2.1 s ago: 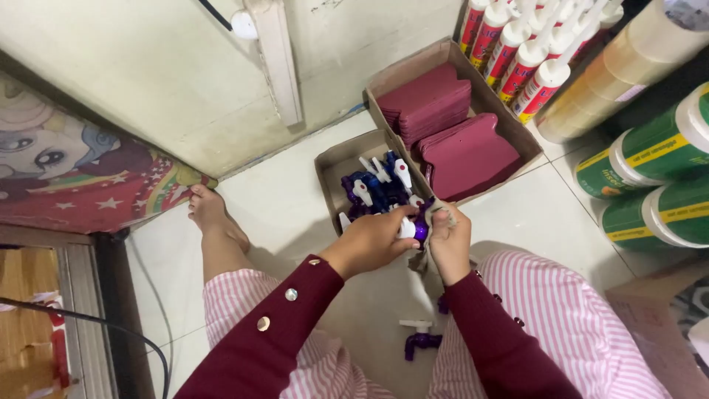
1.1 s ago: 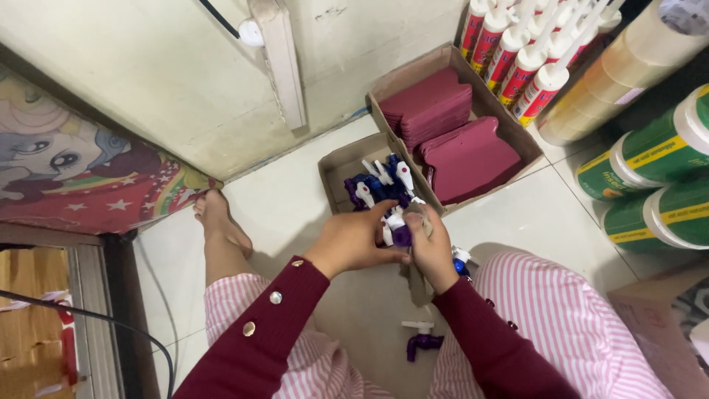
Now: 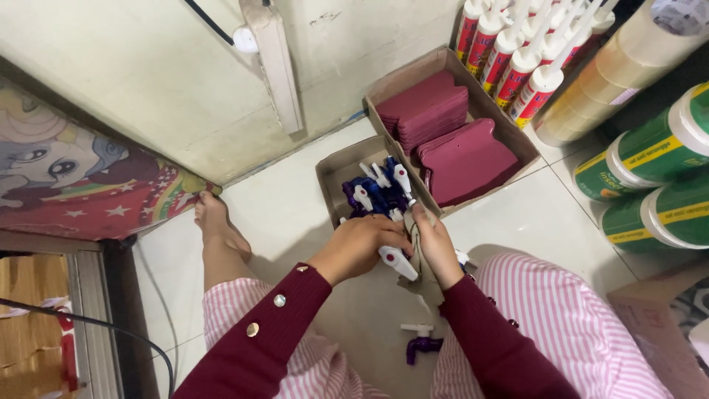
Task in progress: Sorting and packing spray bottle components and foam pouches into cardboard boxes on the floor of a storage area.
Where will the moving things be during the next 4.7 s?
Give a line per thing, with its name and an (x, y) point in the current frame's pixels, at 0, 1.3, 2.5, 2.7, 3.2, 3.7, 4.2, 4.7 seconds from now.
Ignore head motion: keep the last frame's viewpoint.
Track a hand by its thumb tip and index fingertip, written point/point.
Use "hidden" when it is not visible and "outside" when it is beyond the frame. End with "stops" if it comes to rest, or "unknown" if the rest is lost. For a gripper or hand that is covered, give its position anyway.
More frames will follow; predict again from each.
beige wiping cloth: (419, 266) (413, 267) (420, 258) (419, 261) (420, 253) (419, 244) (414, 257) (421, 230)
purple plastic tap with white handle: (394, 257) (394, 249) (411, 244) (414, 239) (406, 234) (394, 239) (390, 238) (399, 244)
left hand: (379, 248)/(415, 245) (385, 252)/(400, 238) (406, 258)/(395, 271) (408, 256)/(401, 274) (414, 246)/(400, 275) (405, 241)/(391, 264) (391, 235)/(381, 251) (397, 251)/(373, 265)
right hand: (412, 199)/(406, 216) (420, 212)/(410, 232) (452, 211)/(435, 228) (456, 209)/(439, 225) (442, 215)/(435, 231) (415, 230)/(420, 239) (425, 240)/(422, 255) (435, 233)/(432, 201)

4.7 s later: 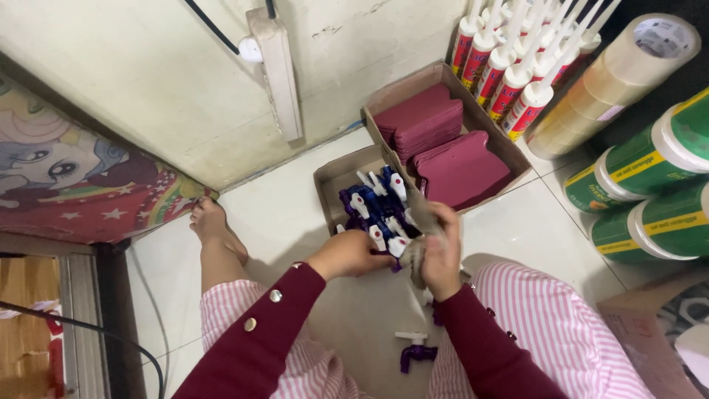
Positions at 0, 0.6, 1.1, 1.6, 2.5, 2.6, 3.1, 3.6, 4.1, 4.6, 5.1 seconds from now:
beige wiping cloth: (419, 236) (414, 253) (411, 268) (422, 261) (434, 245) (433, 245) (429, 246) (430, 248) (432, 247) (449, 255) (452, 275)
purple plastic tap with white handle: (397, 250) (387, 240) (392, 239) (398, 234) (344, 206) (343, 209) (344, 218) (344, 206) stops
purple plastic tap with white handle: (417, 350) (417, 350) (417, 350) (417, 350) (417, 350) (417, 350) (417, 350) (417, 350) (417, 350) (407, 325) (396, 298)
left hand: (395, 257)/(371, 270) (382, 244)/(366, 249) (386, 243)/(371, 252) (389, 239)/(381, 238) (333, 196)/(334, 190) (331, 199)/(333, 195) (335, 202)/(338, 195) (349, 204)/(335, 194) (358, 203)/(340, 189) (412, 383)/(440, 375) (393, 317)/(406, 307)
right hand: (433, 239)/(430, 209) (408, 219)/(402, 219) (417, 215)/(405, 229) (428, 214)/(413, 225) (443, 211)/(432, 218) (441, 212)/(432, 221) (436, 213)/(429, 225) (435, 214)/(427, 223) (439, 213)/(430, 222) (468, 225)/(451, 241) (485, 239)/(451, 232)

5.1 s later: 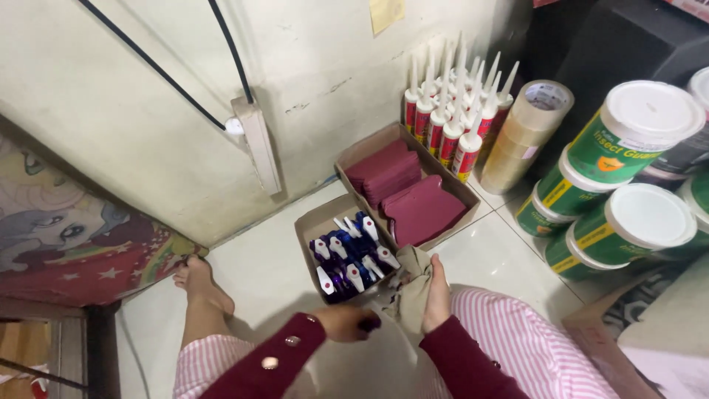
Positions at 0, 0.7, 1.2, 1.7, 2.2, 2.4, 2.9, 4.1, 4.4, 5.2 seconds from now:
beige wiping cloth: (411, 290) (348, 305) (375, 307) (373, 309) (367, 303) (363, 303) (371, 292) (384, 319) (375, 310) (368, 319)
purple plastic tap with white handle: (370, 321) (341, 277) (361, 275) (356, 282) (365, 263) (366, 268) (344, 274) (349, 281) (355, 269) (350, 294)
left hand: (365, 336)/(378, 327) (349, 281)/(353, 286) (373, 280)/(366, 290) (356, 298)/(350, 287) (354, 256)/(357, 260) (354, 258)/(359, 264) (337, 248)/(338, 264) (356, 269)/(355, 262) (347, 271)/(356, 258) (357, 279)/(348, 279)
right hand: (434, 255)/(406, 253) (351, 284)/(354, 272) (375, 256)/(370, 261) (368, 258)/(358, 269) (389, 252)/(371, 263) (385, 260)/(369, 275) (395, 262)/(379, 265) (366, 254)/(362, 270) (370, 251)/(363, 271) (366, 268)/(360, 279)

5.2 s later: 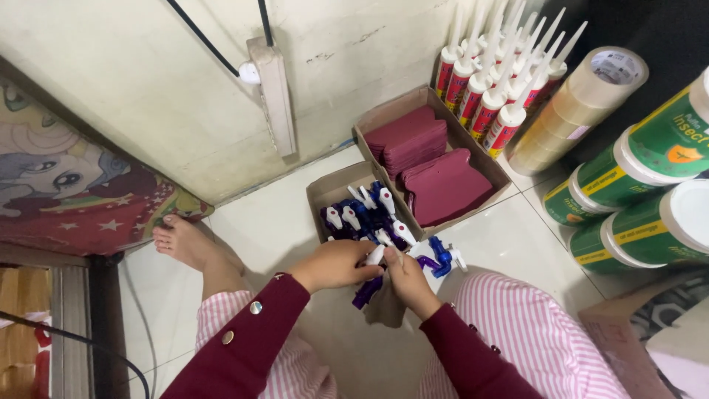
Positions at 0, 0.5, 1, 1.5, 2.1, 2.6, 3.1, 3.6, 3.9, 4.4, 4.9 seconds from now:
beige wiping cloth: (385, 303) (391, 298) (394, 261) (398, 289) (413, 261) (384, 273) (390, 295) (406, 257) (412, 257) (436, 246) (447, 237)
purple plastic tap with white handle: (371, 277) (372, 263) (357, 269) (380, 261) (382, 249) (385, 259) (375, 270) (333, 215) (344, 242) (352, 249) (352, 249)
purple plastic tap with white handle: (425, 258) (425, 258) (425, 258) (425, 258) (425, 258) (425, 258) (425, 258) (425, 258) (425, 258) (425, 258) (414, 250)
left hand: (383, 264)/(371, 262) (380, 257)/(385, 240) (359, 253)/(363, 258) (387, 245)/(379, 268) (378, 230)/(368, 264) (387, 245)/(376, 272) (383, 251)/(365, 277) (331, 216)/(320, 210) (343, 220)/(331, 227) (359, 208)/(346, 201) (411, 280)/(411, 281)
right hand: (389, 250)/(379, 259) (391, 236)/(387, 251) (414, 256)/(399, 224) (402, 239)/(399, 252) (439, 225)/(416, 227) (407, 252)/(392, 227) (406, 226)/(395, 252) (432, 212)/(413, 217) (438, 225)/(420, 229) (466, 218)/(448, 216) (481, 203)/(462, 205)

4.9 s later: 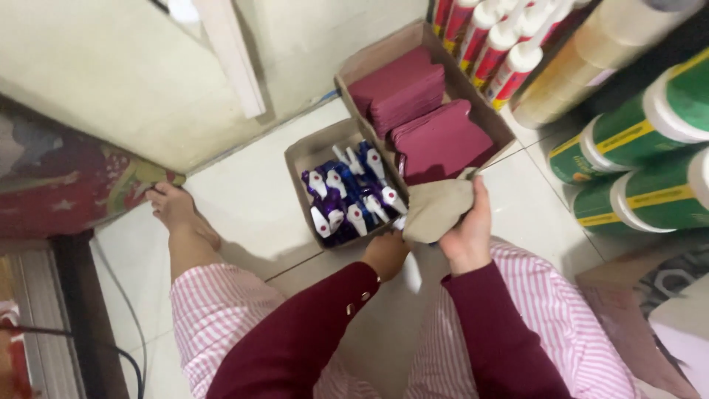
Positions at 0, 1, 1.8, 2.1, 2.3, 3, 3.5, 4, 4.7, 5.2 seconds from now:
beige wiping cloth: (436, 209) (358, 250) (354, 248) (354, 261) (368, 262) (401, 214) (401, 226) (380, 222) (367, 244) (381, 249)
purple plastic tap with white handle: (399, 225) (335, 241) (323, 258) (315, 279) (330, 277) (399, 264) (368, 224) (331, 247) (338, 265) (366, 255)
left hand: (397, 253)/(397, 253) (342, 213)/(349, 217) (341, 214)/(345, 232) (339, 238)/(333, 248) (356, 241)/(340, 251) (409, 270)/(407, 236) (367, 229)/(348, 229) (343, 235)/(323, 250) (350, 242)/(334, 261) (361, 256)/(350, 248)
right hand: (477, 172)/(454, 172) (338, 256)/(350, 230) (360, 279)/(336, 248) (336, 261)/(337, 236) (361, 239)/(352, 232) (379, 219)/(377, 221) (431, 193)/(409, 193) (403, 247)/(399, 197) (379, 250)/(373, 212) (383, 205)/(373, 221)

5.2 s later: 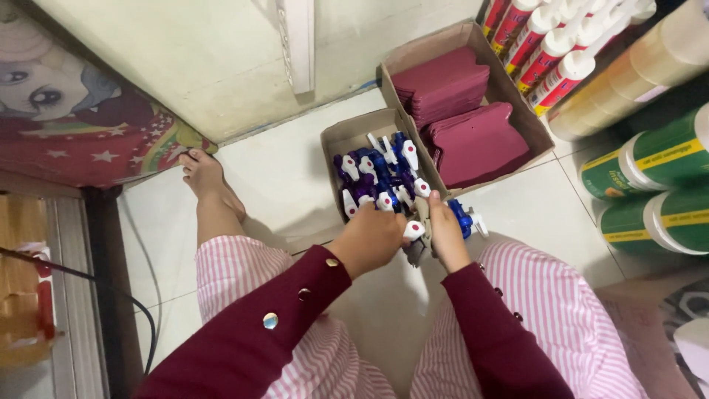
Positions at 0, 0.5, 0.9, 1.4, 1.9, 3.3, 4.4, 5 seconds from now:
beige wiping cloth: (420, 233) (419, 238) (444, 216) (477, 211) (394, 232) (442, 221) (441, 193) (407, 227)
purple plastic tap with white handle: (411, 234) (410, 239) (424, 217) (452, 198) (395, 194) (382, 164) stops
blue plastic tap with white handle: (464, 219) (464, 219) (464, 219) (464, 219) (464, 219) (446, 218) (384, 202) (401, 202)
left hand: (401, 236)/(390, 228) (398, 248)/(396, 232) (422, 225)/(423, 230) (433, 208)/(424, 184) (388, 206)/(373, 225) (398, 201)/(386, 194) (391, 183)/(381, 202) (413, 200)/(395, 222)
right hand: (430, 188)/(413, 205) (413, 204)/(412, 206) (433, 193)/(422, 197) (465, 187)/(445, 185) (388, 210)/(394, 215) (442, 222)/(454, 215) (486, 194)/(471, 163) (421, 206)/(398, 213)

